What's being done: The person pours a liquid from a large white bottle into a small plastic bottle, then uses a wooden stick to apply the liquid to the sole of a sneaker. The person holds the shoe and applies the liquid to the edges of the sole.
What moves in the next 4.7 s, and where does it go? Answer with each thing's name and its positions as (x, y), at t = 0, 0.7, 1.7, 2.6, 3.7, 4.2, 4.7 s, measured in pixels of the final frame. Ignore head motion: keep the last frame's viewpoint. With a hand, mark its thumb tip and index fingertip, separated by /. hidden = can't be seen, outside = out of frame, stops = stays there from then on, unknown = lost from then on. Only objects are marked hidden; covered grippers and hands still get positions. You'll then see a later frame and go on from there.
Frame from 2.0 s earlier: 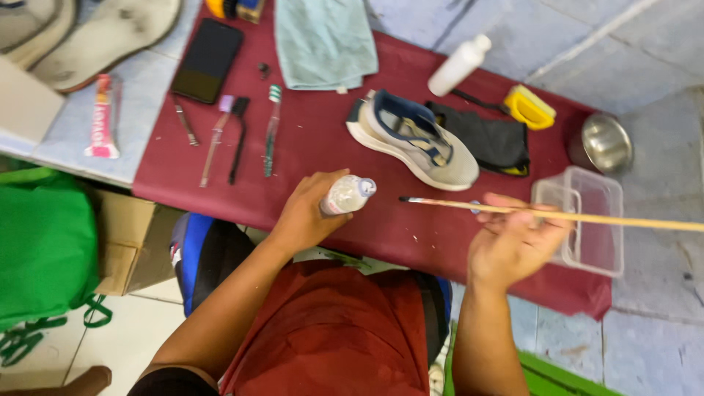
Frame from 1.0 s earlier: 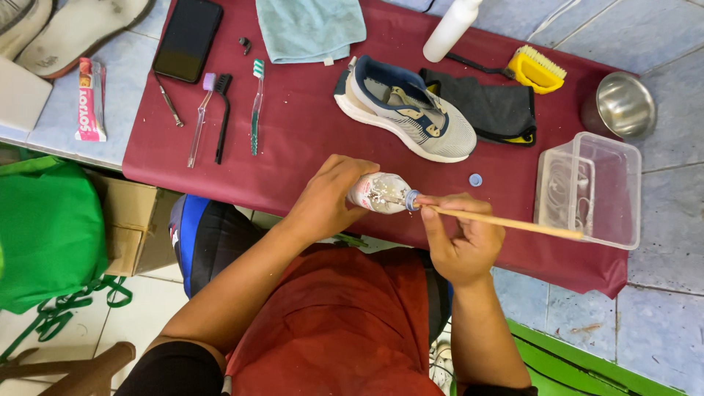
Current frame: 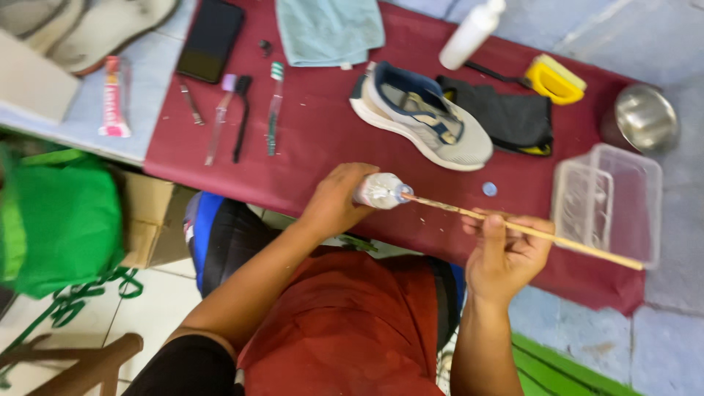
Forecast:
small clear plastic bottle: (381, 190) (374, 179) (329, 131) stops
long wooden paintbrush: (517, 228) (507, 226) (512, 211) (586, 303) (588, 282) (564, 275) (582, 310)
left hand: (375, 206)/(378, 170) (379, 198)/(372, 162) (343, 155)/(316, 111) (448, 129)/(446, 126) (263, 20)/(257, 17) unknown
right hand: (501, 217)/(515, 222) (493, 213)/(507, 221) (532, 216)/(532, 221) (600, 308)/(596, 316) (601, 282)/(597, 291) (588, 285)/(584, 291) (603, 323)/(600, 327)

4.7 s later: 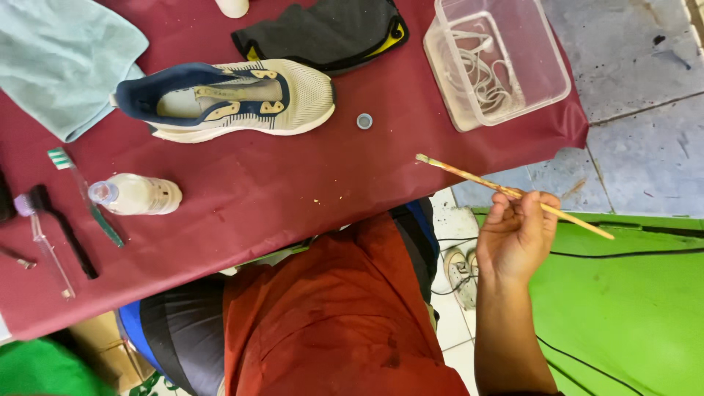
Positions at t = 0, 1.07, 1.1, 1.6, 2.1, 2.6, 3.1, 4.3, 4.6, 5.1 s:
long wooden paintbrush: (514, 195) (530, 252) (521, 258) (397, 336) (351, 350) (347, 355) (349, 372) (369, 360) (373, 355) (365, 369)
grey and navy sneaker: (225, 101) (298, 277) (292, 284) (257, 322) (246, 328) (249, 328) (254, 330) (254, 329) (256, 327) (259, 324)
left hand: (255, 223)/(222, 134) (306, 279)/(314, 244) (301, 285)/(309, 247) (280, 339)/(278, 305) (275, 347)/(274, 326) (276, 351)/(276, 319) (281, 354)/(281, 325) (281, 354)/(279, 319) stops
right hand: (539, 197)/(538, 203) (527, 255)/(542, 258) (512, 256)/(533, 260) (382, 331)/(406, 343) (329, 337)/(347, 355) (323, 350)/(337, 358) (329, 386)/(348, 382) (347, 350)/(380, 368) (354, 346)/(386, 366) (344, 367)/(377, 380)

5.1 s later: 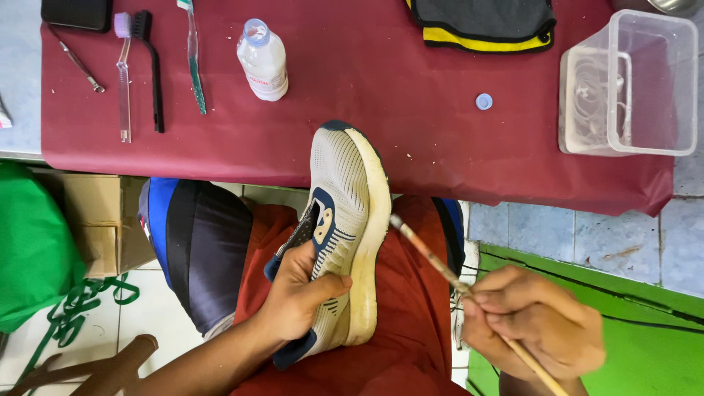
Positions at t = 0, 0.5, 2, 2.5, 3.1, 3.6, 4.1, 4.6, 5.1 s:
long wooden paintbrush: (484, 311) (469, 307) (464, 317) (512, 313) (544, 299) (543, 329) (551, 302) (537, 337) (539, 327)
grey and navy sneaker: (340, 240) (345, 241) (347, 239) (353, 245) (358, 250) (355, 251) (361, 250) stops
left hand: (351, 279)/(359, 246) (355, 280)/(366, 242) (350, 281)/(365, 249) (359, 288)/(373, 260) (360, 297)/(346, 295) (359, 297)/(368, 276) (362, 300)/(343, 296) stops
right hand: (462, 302)/(492, 328) (463, 300)/(460, 314) (444, 339)/(475, 347) (470, 313)/(495, 320) (498, 293)/(505, 292) (511, 358)/(512, 347) (510, 290)/(503, 276) (514, 351)/(544, 354) (494, 340)/(529, 343)

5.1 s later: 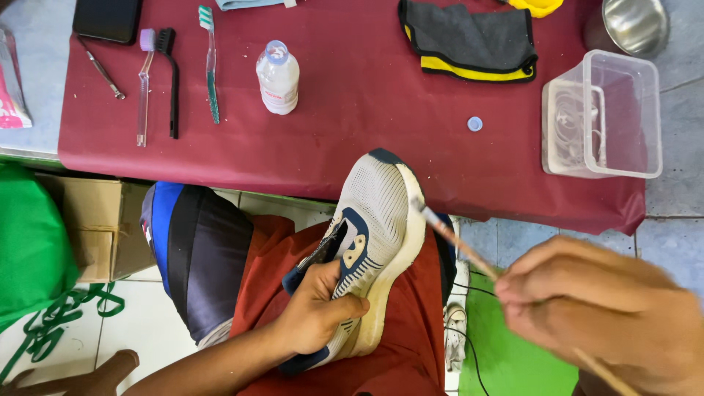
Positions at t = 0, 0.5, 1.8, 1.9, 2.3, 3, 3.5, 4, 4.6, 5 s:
long wooden paintbrush: (533, 311) (561, 301) (574, 286) (577, 276) (574, 277) (580, 260) (578, 262) (579, 265) (580, 272) (535, 323)
grey and navy sneaker: (367, 256) (372, 259) (374, 264) (375, 264) (377, 266) (376, 267) (376, 266) (376, 267) (375, 269) (368, 256)
left hand: (368, 305)/(348, 301) (373, 307)/(348, 303) (375, 312)/(351, 307) (375, 313)/(350, 308) (377, 315)/(351, 310) (376, 316)/(353, 312) (377, 315)/(354, 311) (377, 316)/(354, 314) (376, 319)/(353, 315) (368, 305)/(352, 299)
right hand: (494, 323)/(525, 326) (522, 312)/(515, 300) (586, 297)/(537, 282) (579, 292)/(532, 264) (563, 273)/(548, 286) (547, 231)/(561, 244) (552, 256)/(573, 271) (562, 257)/(561, 257) (576, 285)/(576, 297) (559, 316)/(541, 326)

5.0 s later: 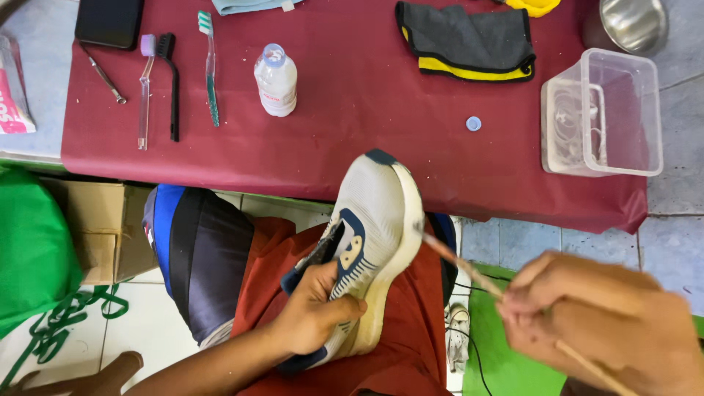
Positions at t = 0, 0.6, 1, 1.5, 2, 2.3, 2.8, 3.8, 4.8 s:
long wooden paintbrush: (533, 322) (480, 316) (463, 160) (378, 32) outside (304, 7) outside (366, 27) (431, 103)
grey and navy sneaker: (365, 256) (339, 243) (286, 251) (251, 241) (243, 234) (246, 231) (255, 225) (263, 225) (258, 218)
left hand: (365, 306)/(350, 300) (344, 273)/(353, 246) (282, 260)/(289, 239) (248, 246)/(259, 228) (242, 243)/(255, 220) (245, 240)/(255, 218) (254, 229)/(260, 207) (260, 228)/(265, 209) (259, 232)/(263, 206)
right hand: (558, 315)/(539, 325) (448, 306)/(478, 312) (406, 134)/(430, 136) (316, 42)/(314, 41) (272, 43)/(275, 33) (277, 32)/(277, 20) outside/(307, 2) (349, 16)/(356, 18) (443, 81)/(441, 73)

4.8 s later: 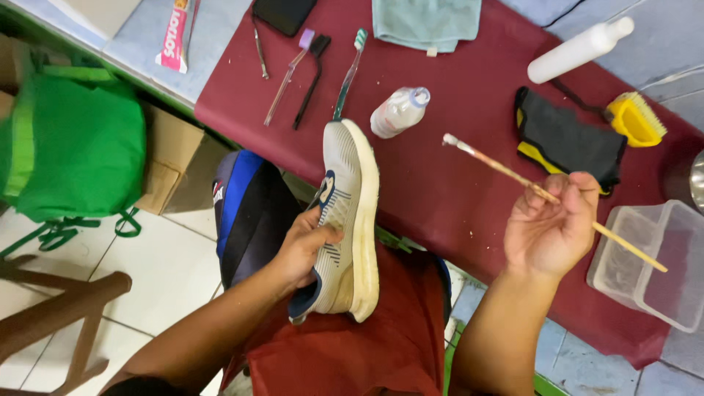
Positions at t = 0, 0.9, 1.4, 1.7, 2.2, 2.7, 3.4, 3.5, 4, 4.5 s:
long wooden paintbrush: (553, 200) (492, 332) (515, 327) (519, 334) (516, 343) (519, 344) (502, 341) (489, 356) (487, 349) (481, 351)
grey and navy sneaker: (344, 222) (388, 254) (395, 258) stops
left hand: (343, 236)/(351, 213) (392, 272)/(399, 253) (394, 281)/(400, 266) (393, 281)/(402, 264) (393, 284)/(401, 268) (393, 286)/(403, 268) (395, 286)/(407, 263) (395, 287)/(405, 268) stops
right hand: (574, 189)/(576, 181) (462, 296)/(484, 322) (480, 289)/(507, 317) (486, 306)/(516, 335) (480, 306)/(505, 327) (484, 316)/(508, 333) (474, 311)/(500, 346) (467, 322)/(489, 351) (469, 324)/(479, 348) (476, 350)/(475, 357)

